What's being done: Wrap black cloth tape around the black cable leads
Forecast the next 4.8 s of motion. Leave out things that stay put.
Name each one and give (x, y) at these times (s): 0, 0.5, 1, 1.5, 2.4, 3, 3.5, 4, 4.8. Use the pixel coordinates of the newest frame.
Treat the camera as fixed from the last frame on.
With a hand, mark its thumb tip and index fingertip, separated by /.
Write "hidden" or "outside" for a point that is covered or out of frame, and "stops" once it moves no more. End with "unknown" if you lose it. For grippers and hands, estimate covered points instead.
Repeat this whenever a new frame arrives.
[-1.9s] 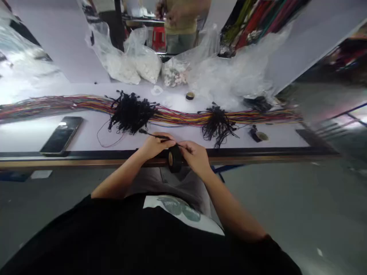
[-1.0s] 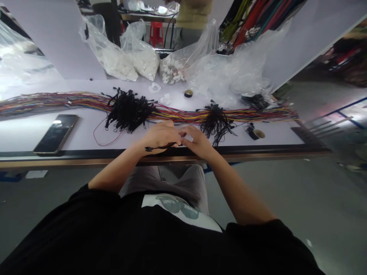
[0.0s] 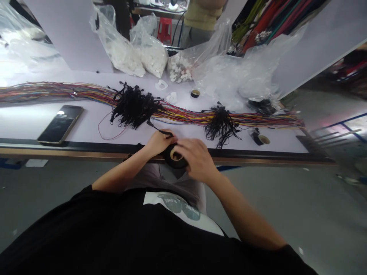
black cloth tape roll: (175, 156) (180, 149) (180, 150) (179, 149) (177, 150) (187, 135) (195, 123) hidden hidden
black cable lead: (168, 134) (172, 134) (174, 135) (173, 133) (176, 134) (174, 135) (171, 137) (180, 129) hidden
left hand: (177, 137)/(176, 141) (178, 139)/(176, 144) (177, 140)/(176, 141) (180, 140)/(174, 137) (171, 140)/(170, 144) (169, 145)/(168, 144) (172, 148)/(168, 152) (170, 142)/(166, 145) (181, 121)/(175, 123)
right hand: (182, 158)/(171, 149) (184, 146)/(179, 141) (184, 141)/(178, 137) (179, 140)/(178, 141) (176, 141)/(177, 142) (174, 142)/(176, 145) (187, 124)/(186, 125) (175, 130)/(177, 135) (226, 139)/(232, 142)

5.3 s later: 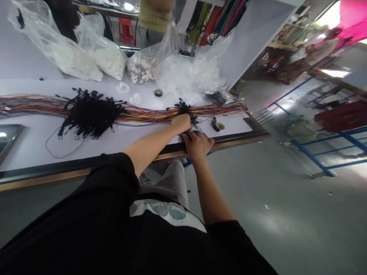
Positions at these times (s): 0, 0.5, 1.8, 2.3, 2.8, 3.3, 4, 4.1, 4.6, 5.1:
black cloth tape roll: hidden hidden (164, 116) (177, 116) (161, 133) (172, 135) (160, 147) (160, 149) (156, 149) (155, 135)
black cable lead: hidden hidden (159, 83) (168, 95) (155, 106) (157, 138) (145, 139) (145, 137) (152, 140) (153, 145)
left hand: (189, 126)/(188, 124) (176, 114)/(173, 113) (160, 89)/(151, 87) (153, 114)/(160, 110) (159, 89)/(164, 94) (156, 142)/(156, 144) (146, 142)/(143, 145) (145, 140)/(143, 141) (148, 148)/(148, 145) (151, 146)/(148, 149)
right hand: (185, 133)/(188, 134) (188, 133)/(188, 133) (157, 108)/(156, 110) (174, 100)/(174, 105) (157, 123)/(158, 130) (167, 133)/(168, 127) (159, 142)/(157, 139) (159, 146)/(155, 139) (154, 149)/(156, 138) (155, 147)/(151, 140)

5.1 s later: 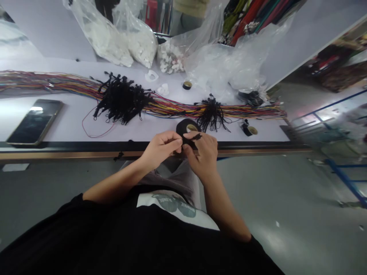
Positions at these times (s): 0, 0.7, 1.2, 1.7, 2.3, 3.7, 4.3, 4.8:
black cloth tape roll: (188, 131) (191, 161) (177, 131) (172, 132) (179, 136) (181, 136) (168, 129) (181, 138)
black cable lead: (185, 141) (187, 141) (184, 141) (181, 148) (186, 140) (184, 139) (181, 141) (189, 137)
left hand: (183, 142)/(180, 144) (184, 147)/(183, 148) (182, 144)/(180, 141) (173, 132)/(182, 144) (182, 140)/(183, 143) (179, 139)/(179, 142) (165, 121)/(182, 139) (183, 149)/(176, 141)
right hand: (185, 143)/(182, 135) (191, 137)/(191, 142) (188, 137)/(188, 139) (189, 138)/(190, 143) (188, 138)/(189, 140) (184, 135)/(186, 140) (180, 137)/(184, 140) (183, 134)/(190, 138)

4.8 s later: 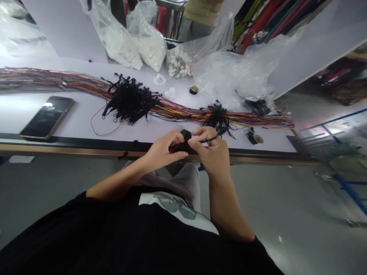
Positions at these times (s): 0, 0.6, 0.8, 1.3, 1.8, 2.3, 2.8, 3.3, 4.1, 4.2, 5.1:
black cloth tape roll: (185, 142) (176, 126) (171, 132) (180, 154) (177, 135) (174, 129) (171, 134) (184, 164) (175, 123) (176, 123) (180, 161)
black cable lead: (194, 141) (196, 141) (196, 144) (203, 142) (200, 140) (203, 141) (206, 142) (208, 136) (203, 133) (203, 135) (209, 133)
left hand: (187, 154)/(181, 145) (184, 140)/(176, 133) (170, 126)/(180, 144) (186, 168)/(185, 143) (181, 140)/(180, 147) (180, 146)/(176, 140) (178, 149)/(182, 144) (180, 192)/(185, 145) (179, 136)/(179, 135) (177, 134)/(175, 135) (179, 183)/(185, 142)
right hand: (188, 139)/(194, 143) (185, 136)/(188, 140) (183, 140)/(186, 145) (188, 139)/(193, 146) (182, 138)/(185, 140) (187, 135)/(191, 139) (184, 138)/(190, 143) (189, 135)/(195, 141) (184, 130)/(188, 135) (183, 131)/(187, 136) (190, 128)/(195, 138)

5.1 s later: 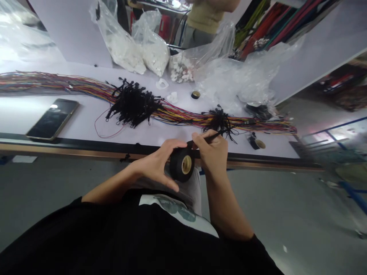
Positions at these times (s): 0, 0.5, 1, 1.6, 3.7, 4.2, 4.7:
black cloth tape roll: (182, 164) (177, 130) (171, 132) (186, 159) (198, 130) (195, 135) (199, 133)
black cable lead: (211, 137) (201, 137) (211, 138) (208, 134) (189, 149) (175, 119) (176, 136)
left hand: (180, 187)/(187, 146) (179, 140)/(179, 143) (175, 131)/(182, 141) (186, 180)/(186, 146) (179, 174)/(175, 178) (169, 138)/(170, 142) (162, 138)/(158, 140)
right hand: (192, 132)/(196, 142) (183, 136)/(184, 138) (183, 135)/(187, 141) (187, 132)/(191, 141) (191, 134)/(184, 135) (184, 137)/(183, 126) (177, 132)/(176, 142)

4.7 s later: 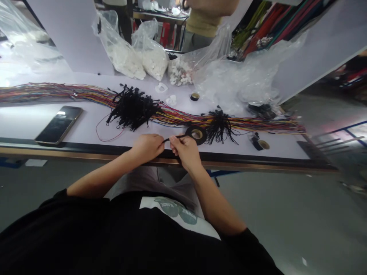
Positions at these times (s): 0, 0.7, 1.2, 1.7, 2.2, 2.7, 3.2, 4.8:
black cloth tape roll: (196, 134) (199, 137) (197, 138) (197, 138) (193, 143) (190, 152) (193, 151) hidden
black cable lead: hidden hidden (186, 139) (184, 143) (173, 134) (176, 141) (180, 138) (189, 143)
left hand: (160, 140)/(157, 143) (180, 123)/(180, 126) (170, 138)/(167, 142) (184, 145)/(181, 144) (177, 137)/(175, 137) (181, 143)/(182, 146) (180, 141)/(180, 139) unknown
right hand: (173, 134)/(174, 144) (195, 145)/(195, 138) (205, 134)/(203, 131) (197, 140)/(196, 133) (192, 149)/(191, 142) (184, 152)/(187, 139) (190, 146)/(184, 148) (191, 143)/(185, 142)

